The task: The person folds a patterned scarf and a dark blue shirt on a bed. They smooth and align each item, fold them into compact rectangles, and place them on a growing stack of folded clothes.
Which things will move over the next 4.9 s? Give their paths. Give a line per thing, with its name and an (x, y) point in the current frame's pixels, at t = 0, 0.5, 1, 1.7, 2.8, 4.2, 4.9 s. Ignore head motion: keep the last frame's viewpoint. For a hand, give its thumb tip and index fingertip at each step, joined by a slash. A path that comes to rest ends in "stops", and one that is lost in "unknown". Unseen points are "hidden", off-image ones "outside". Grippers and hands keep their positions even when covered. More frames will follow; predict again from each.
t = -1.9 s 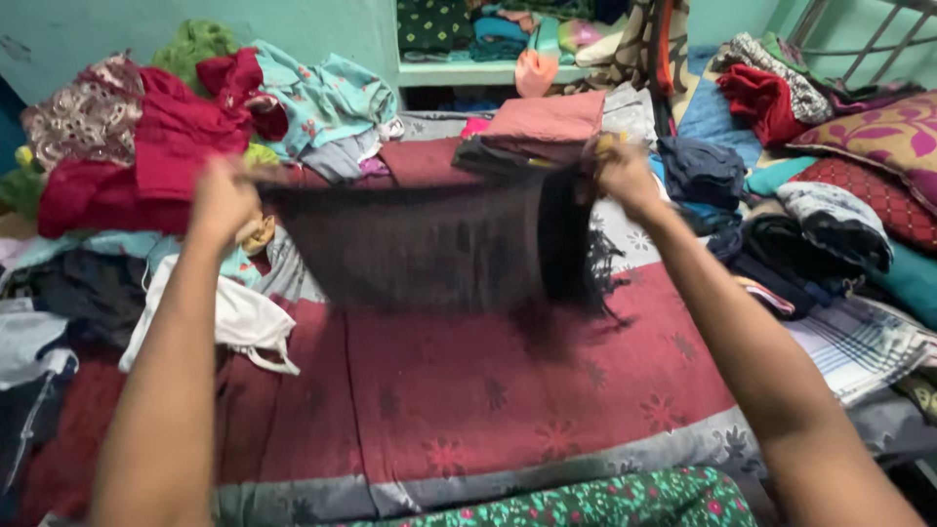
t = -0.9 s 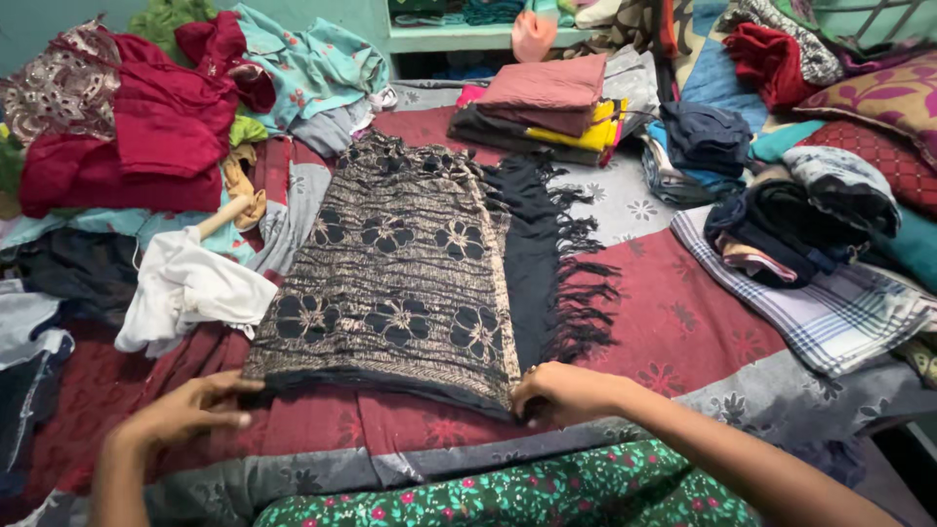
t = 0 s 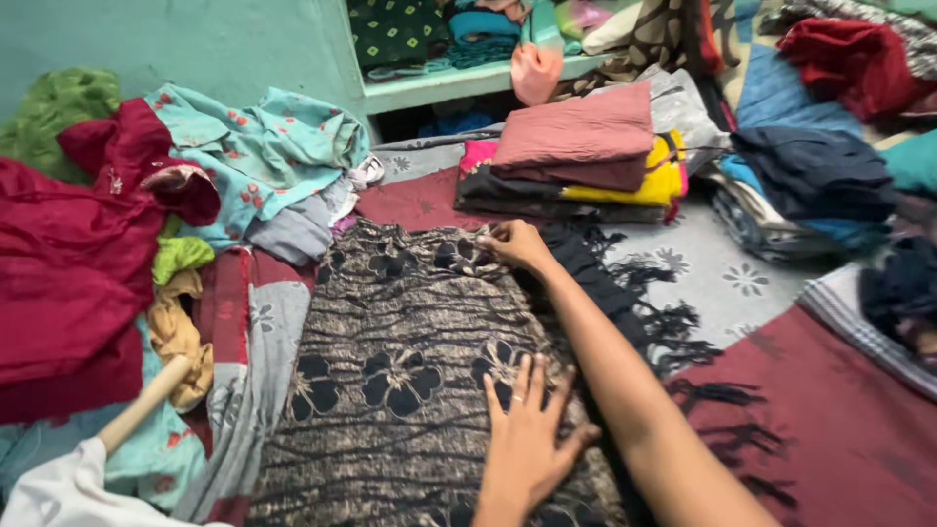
black and beige patterned fringed scarf: (425, 395) (426, 385) (458, 381) (472, 379) (473, 429) (494, 427) (524, 500)
left hand: (592, 429)/(567, 367) (582, 444)/(568, 384) (619, 452)/(618, 407) (669, 459)/(673, 443) outside outside/(698, 496) outside
right hand: (488, 236)/(493, 233) (480, 239)/(485, 224) (553, 189)/(556, 176) (608, 255)/(609, 227) (660, 394)/(647, 378) (624, 324)/(606, 304) (792, 395)/(793, 378)

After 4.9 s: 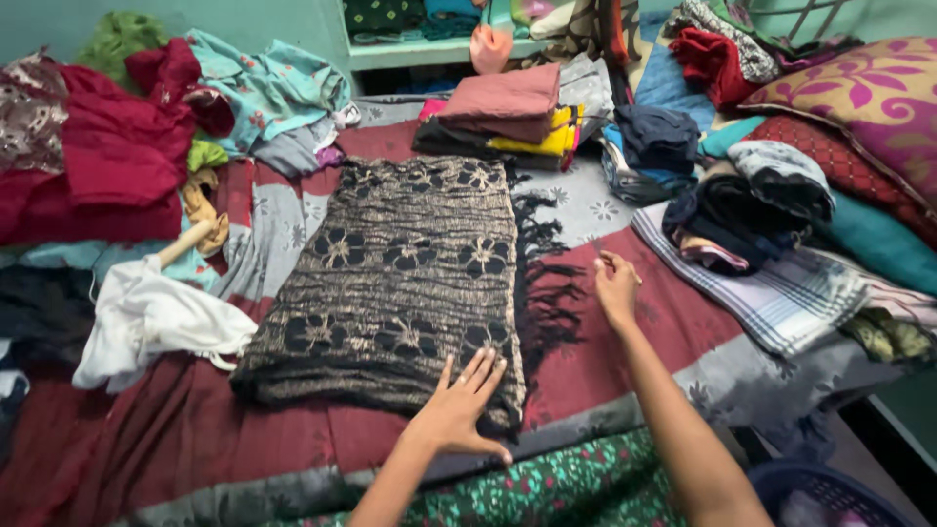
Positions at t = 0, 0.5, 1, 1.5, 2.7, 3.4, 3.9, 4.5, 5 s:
black and beige patterned fringed scarf: (403, 278) (403, 288) (405, 267) (383, 260) (305, 264) (315, 234) (362, 235) (415, 295) (418, 283)
left hand: (507, 452)/(499, 356) (476, 385)/(486, 352) (461, 373)/(474, 335) (444, 359)/(462, 323) (335, 380)/(286, 331) (222, 375)/(224, 324) (70, 332)/(72, 287) (262, 270)/(261, 256) (353, 288)/(335, 263)
right hand: (597, 262)/(602, 253) (565, 314)/(544, 327) (520, 278)/(491, 269) (486, 168)/(492, 148) (403, 301)/(374, 273) (391, 236)/(374, 217) (557, 129)/(542, 120) (559, 232)/(569, 227) (379, 287)/(381, 256)

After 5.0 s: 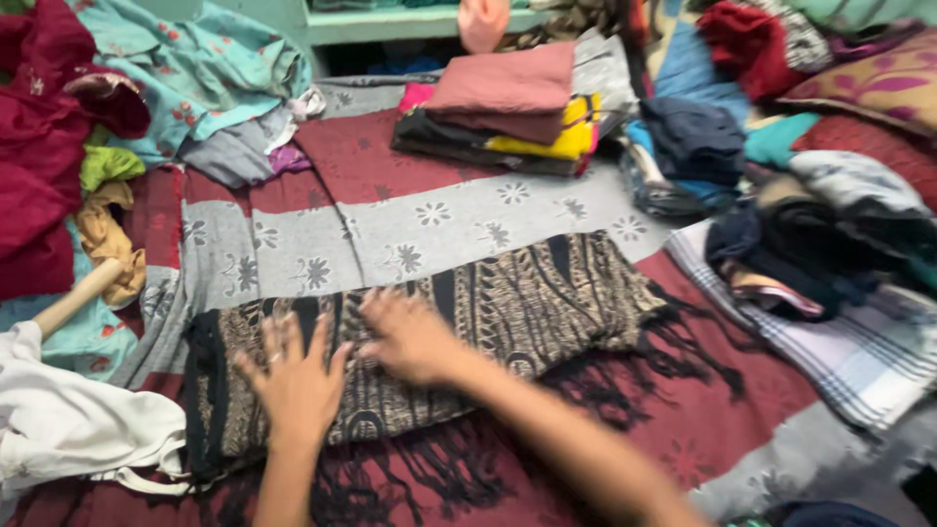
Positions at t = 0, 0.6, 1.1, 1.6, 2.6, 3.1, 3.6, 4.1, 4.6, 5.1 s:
black and beige patterned fringed scarf: (432, 351) (464, 346) (474, 337) (461, 323) (467, 317) (435, 318) (446, 310) (432, 328) (440, 346) (452, 335)
left hand: (344, 348)/(319, 314) (312, 380)/(281, 336) (585, 332)/(574, 286) (634, 296)/(619, 291) (657, 343)/(646, 328) (596, 276)/(570, 240) (601, 279)/(561, 242) (603, 280)/(563, 242) (366, 324)/(339, 295) (353, 331)/(312, 303)
right hand: (378, 343)/(379, 301) (633, 266)/(632, 236) (705, 241)/(696, 239) (632, 320)/(612, 278) (709, 268)/(697, 252) (642, 240)/(628, 221) (673, 230)/(667, 224) (663, 273)/(671, 259) (433, 297)/(442, 254) (551, 288)/(555, 251)

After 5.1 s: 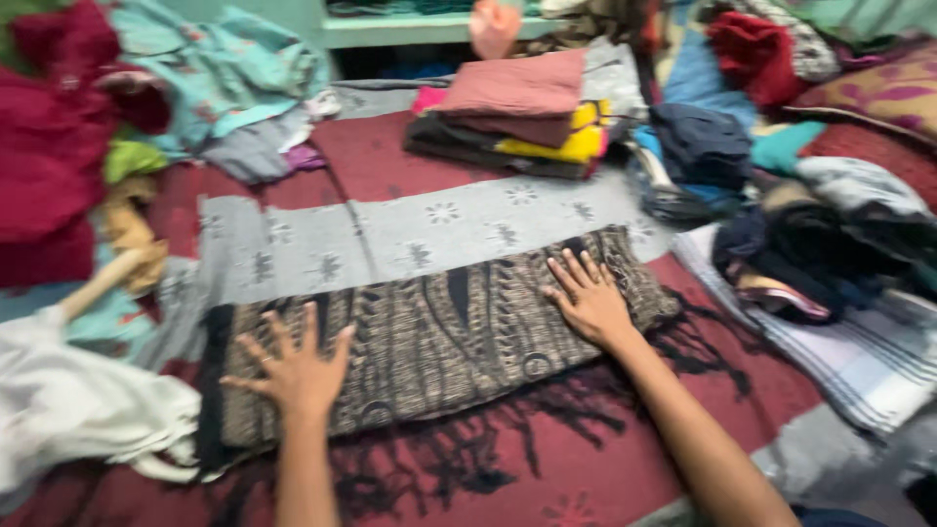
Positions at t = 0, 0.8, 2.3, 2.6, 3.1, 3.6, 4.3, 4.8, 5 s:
black and beige patterned fringed scarf: (447, 340) (457, 347) (464, 328) (440, 350) (433, 340) (428, 366) (447, 363) (448, 354) (443, 346)
left hand: (349, 334)/(309, 306) (350, 332)/(322, 301) (302, 336)/(279, 309) (408, 336)/(390, 311) (381, 289)/(401, 273) (415, 352)/(419, 324) (288, 450)/(286, 434) (249, 345)/(266, 320) (258, 318)/(271, 299)
right hand: (545, 295)/(549, 259) (606, 278)/(622, 243) (655, 278)/(678, 258) (646, 303)/(679, 305) (623, 297)/(658, 305) (614, 315)/(632, 285) (631, 332)/(603, 320) (601, 281)/(586, 271) (588, 270)/(574, 262)

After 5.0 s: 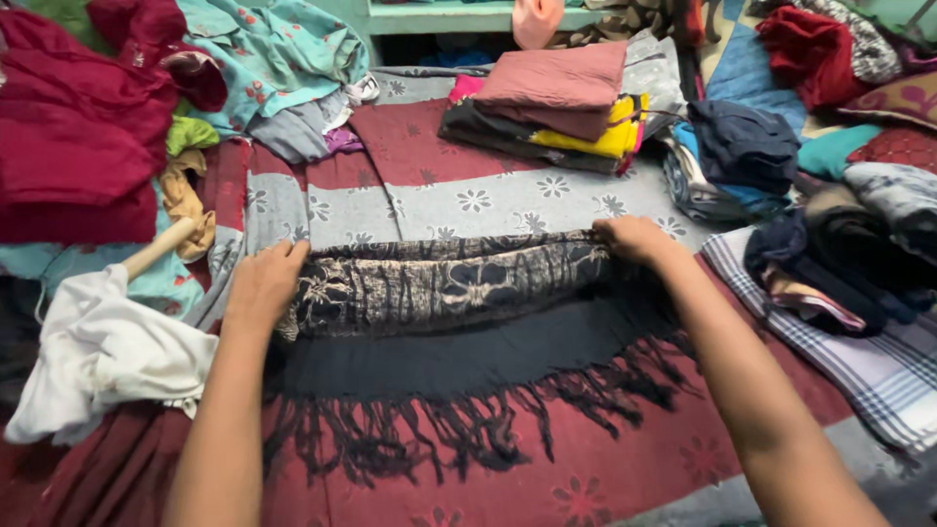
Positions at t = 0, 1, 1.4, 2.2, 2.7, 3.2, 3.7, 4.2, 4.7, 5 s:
black and beige patterned fringed scarf: (461, 307) (485, 312) (474, 313) (469, 312) (476, 312) (469, 316) (471, 310) (463, 293) (469, 293) (465, 301)
left hand: (289, 267)/(301, 251) (301, 396)/(259, 395) (332, 389)/(265, 396) (348, 390)/(323, 396) (275, 324)/(287, 337) (245, 352)/(229, 357) (422, 381)/(389, 389) (399, 302)/(389, 315) (434, 362)/(442, 328) (376, 353)/(376, 345)
right hand: (611, 243)/(596, 235) (737, 300)/(734, 297) (661, 322)/(689, 305) (647, 363)/(645, 339) (679, 259)/(658, 258) (689, 290)/(700, 282) (521, 394)/(536, 386) (542, 273)/(552, 284) (496, 355)/(484, 329) (496, 355)/(484, 338)

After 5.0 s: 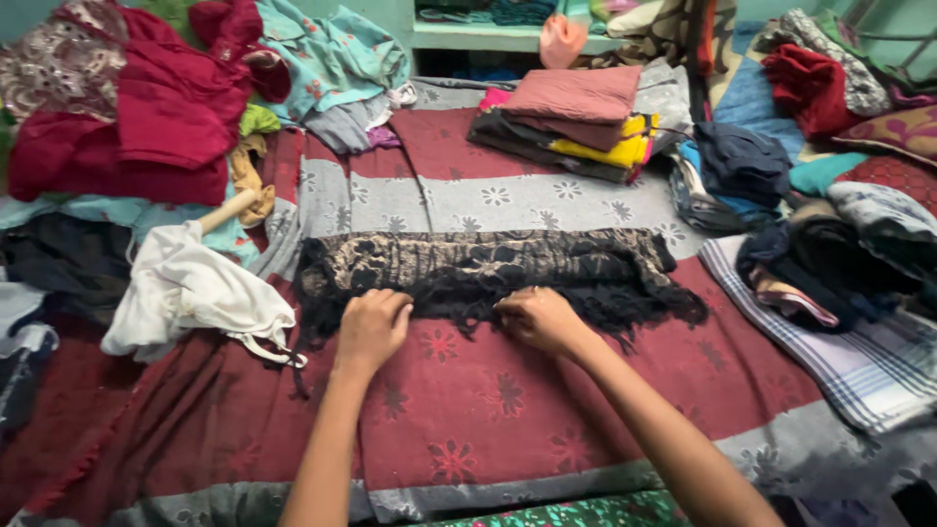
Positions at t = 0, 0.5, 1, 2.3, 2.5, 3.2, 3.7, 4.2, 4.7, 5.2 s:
black and beige patterned fringed scarf: (483, 278) (489, 273) (480, 255) (483, 261) (476, 259) (480, 277) (472, 261) (481, 260) (486, 257) (493, 249)
left hand: (407, 309)/(408, 303) (325, 270)/(294, 267) (316, 233)/(308, 223) (301, 230)/(304, 220) (295, 228)/(298, 221) (322, 229)/(309, 218) (605, 320)/(655, 287) (603, 235)/(608, 222) (617, 290)/(648, 267) (641, 297)/(668, 269)
right hand: (507, 322)/(498, 308) (349, 333)/(332, 309) (336, 342)/(315, 328) (328, 316)/(326, 282) (409, 286)/(382, 277) (651, 248)/(642, 242) (670, 268)/(674, 262) (684, 258)/(697, 251) (645, 263)/(656, 227) (678, 218)/(662, 198)

